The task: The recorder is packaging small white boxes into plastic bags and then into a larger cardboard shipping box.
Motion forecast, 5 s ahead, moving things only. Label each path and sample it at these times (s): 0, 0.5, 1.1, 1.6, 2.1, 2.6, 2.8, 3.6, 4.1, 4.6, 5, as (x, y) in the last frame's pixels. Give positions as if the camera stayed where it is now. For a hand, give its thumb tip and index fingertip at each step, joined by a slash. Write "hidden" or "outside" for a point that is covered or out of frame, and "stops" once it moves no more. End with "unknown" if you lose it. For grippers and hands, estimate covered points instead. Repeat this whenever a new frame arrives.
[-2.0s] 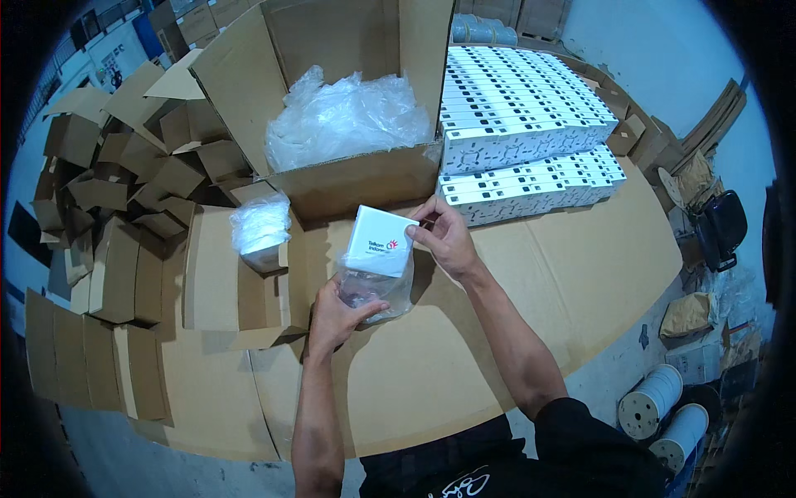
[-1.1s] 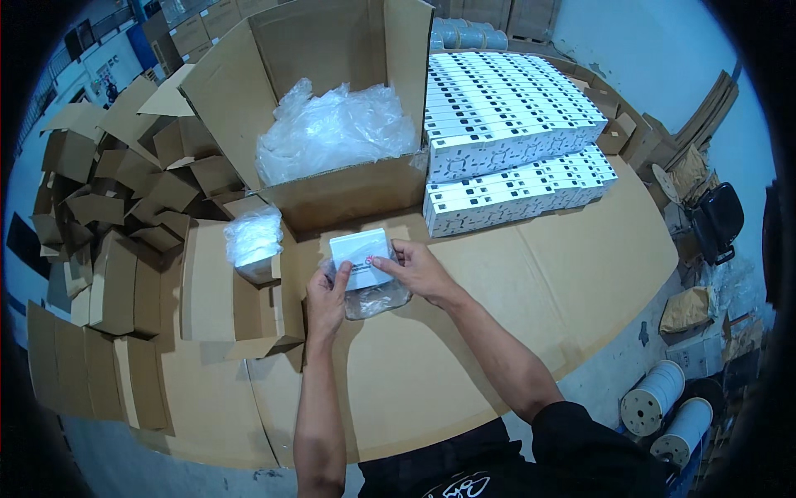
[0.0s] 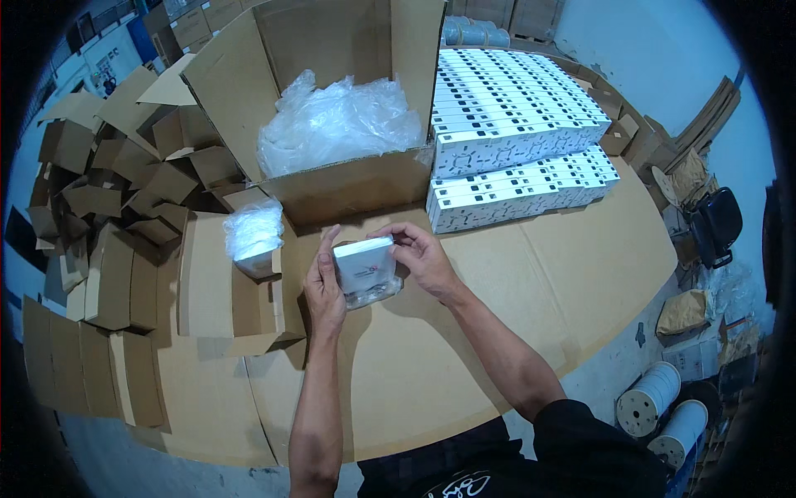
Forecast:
small white box with red logo: (366, 264) (363, 271) (358, 270) (367, 271) (369, 271) (371, 270) (371, 270) (371, 271) (249, 250) (253, 256) (256, 255)
clear plastic bag: (368, 273) (363, 267) (355, 262) (366, 266) (366, 267) (371, 268) (370, 267) (371, 269) (250, 250) stops
left hand: (321, 250)/(337, 229) (321, 252)/(337, 226) (317, 250)/(328, 223) (346, 259)/(345, 261) (343, 254)/(330, 252) (348, 263)/(349, 249) (349, 264)/(356, 254) (370, 280)/(353, 256) (366, 363)/(341, 336) (365, 358)/(344, 333) (363, 357)/(346, 336)
right hand: (392, 240)/(379, 235) (389, 247)/(383, 243) (374, 263)/(370, 242) (383, 254)/(380, 254) (393, 263)/(383, 238) (386, 269)/(374, 249) (385, 268)/(375, 249) (395, 264)/(389, 253) (287, 243)/(277, 225) stops

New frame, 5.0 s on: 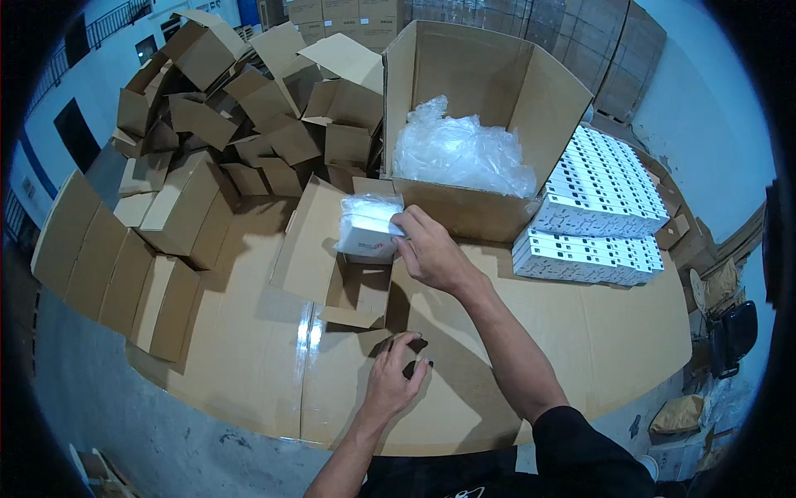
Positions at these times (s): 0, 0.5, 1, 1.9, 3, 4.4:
small white box with red logo: hidden hidden hidden hidden (656, 244) (462, 262)
left hand: (423, 361)/(416, 338) (426, 360)/(416, 339) (423, 359)/(420, 337) (435, 265)/(435, 249) (436, 273)/(438, 258) (439, 274)/(437, 255)
right hand: (398, 242)/(396, 224) (384, 249)/(381, 237) (376, 256)/(382, 247) (642, 235)/(644, 223) (657, 253)/(662, 241) (478, 276)/(489, 262)

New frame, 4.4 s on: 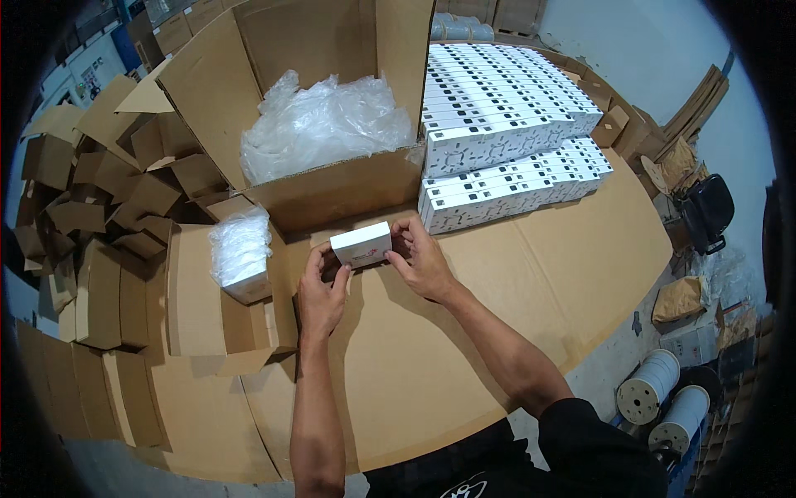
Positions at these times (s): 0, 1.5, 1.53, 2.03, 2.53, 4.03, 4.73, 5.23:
clear plastic bag: hidden (292, 95) (289, 96) (265, 36) (320, 223) (391, 298) (389, 292) (365, 300)
left hand: (345, 266)/(335, 246) (284, 96)/(276, 90) (280, 96)/(274, 91) (256, 40)/(253, 42) (304, 228)/(308, 222) (365, 298)/(350, 278) (356, 299)/(354, 296) (358, 298)/(356, 288)
right hand: (389, 252)/(395, 233) (411, 270)/(404, 248) (410, 270)/(403, 248) (406, 266)/(401, 245) (401, 266)/(403, 252) (392, 295)/(390, 283) (403, 279)/(403, 272) (389, 298)/(406, 292)

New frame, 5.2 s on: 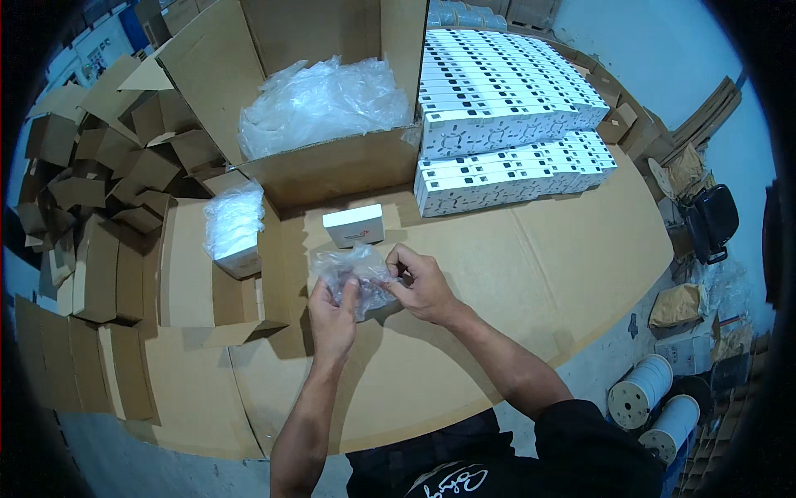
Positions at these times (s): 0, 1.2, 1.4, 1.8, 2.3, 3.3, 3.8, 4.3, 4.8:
clear plastic bag: (356, 279) (376, 305) (377, 305) (381, 311) (385, 307) (353, 284) (371, 283) stops
left hand: (349, 276)/(348, 267) (346, 271)/(342, 272) (348, 271)/(344, 270) (359, 276)/(353, 273) (365, 280)/(352, 278) (302, 265)/(306, 266) (332, 271)/(329, 274) (378, 292)/(362, 270) (373, 284)/(355, 264)
right hand: (379, 279)/(396, 273) (397, 311)/(394, 297) (402, 309)/(402, 299) (398, 308)/(382, 289) (387, 272)/(379, 264) (373, 272)/(376, 273) (403, 246)/(400, 257) (409, 229)/(409, 216) (382, 262)/(382, 252)

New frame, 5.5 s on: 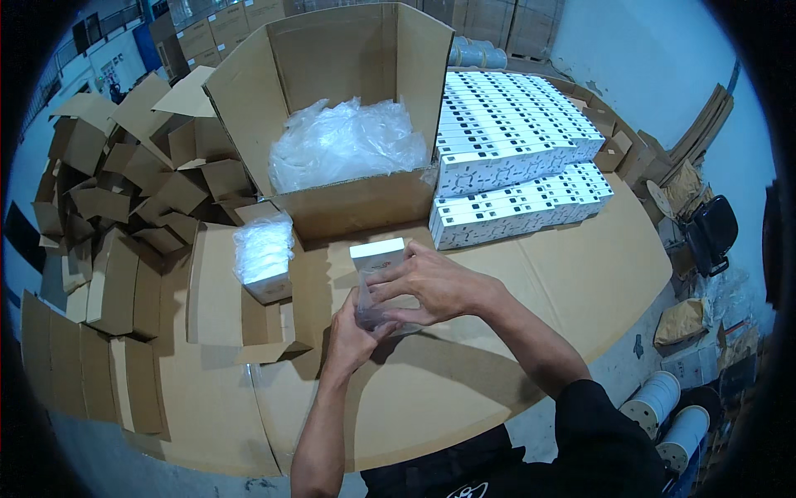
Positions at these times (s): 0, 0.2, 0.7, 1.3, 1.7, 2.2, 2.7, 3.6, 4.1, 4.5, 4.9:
small white box with red logo: (378, 256) (378, 256) (374, 254) (385, 238) (381, 266) (376, 276) (374, 290) (373, 294) (378, 297) (374, 296) (384, 296)
clear plastic bag: (383, 308) (386, 296) (383, 300) (383, 301) (381, 295) (378, 293) (375, 292) (373, 289) (377, 291) (371, 292) (383, 295)
left hand: (398, 321)/(376, 292) (392, 321)/(370, 290) (391, 324)/(370, 290) (389, 324)/(365, 287) (386, 319)/(363, 288) (364, 287)/(362, 285) (354, 283)/(354, 278) (362, 286)/(358, 275) (357, 287)/(345, 293) (359, 287)/(338, 276) (365, 299)/(365, 287)
right hand: (391, 311)/(373, 298) (399, 263)/(381, 247) (399, 259)/(390, 239) (413, 243)/(422, 230) (407, 253)/(413, 242) (400, 259)/(400, 245) (387, 269)/(380, 264) (386, 281)/(377, 272) (388, 284)/(389, 274) (393, 300)/(380, 288) (391, 298)/(382, 282)

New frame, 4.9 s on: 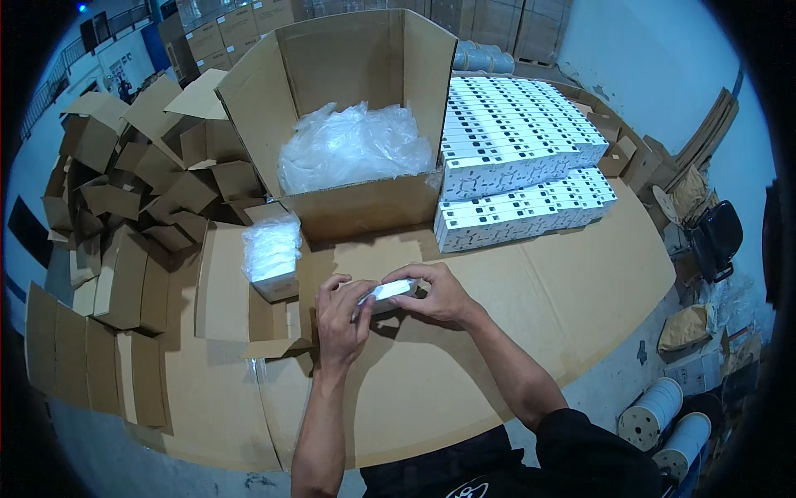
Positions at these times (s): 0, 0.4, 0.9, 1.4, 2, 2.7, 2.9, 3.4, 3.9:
small white box with red logo: (389, 296) (384, 298) (366, 256) (267, 264) (277, 282) (275, 295) stops
clear plastic bag: (388, 295) (384, 297) (363, 255) (264, 263) (275, 279) (273, 292) stops
left hand: (371, 299)/(371, 287) (381, 302)/(373, 289) (379, 349)/(349, 318) (351, 414)/(342, 401) (351, 410)/(345, 399) (357, 391)/(354, 377) (368, 358)/(367, 341) (369, 294)/(369, 279) (367, 294)/(368, 278)
right hand: (396, 298)/(388, 283) (401, 296)/(394, 280) (393, 258)/(388, 240) (302, 257)/(297, 237) (293, 280)/(288, 263) (294, 299)/(282, 269) (348, 290)/(337, 255) (542, 187)/(539, 177) (565, 167)/(566, 149)

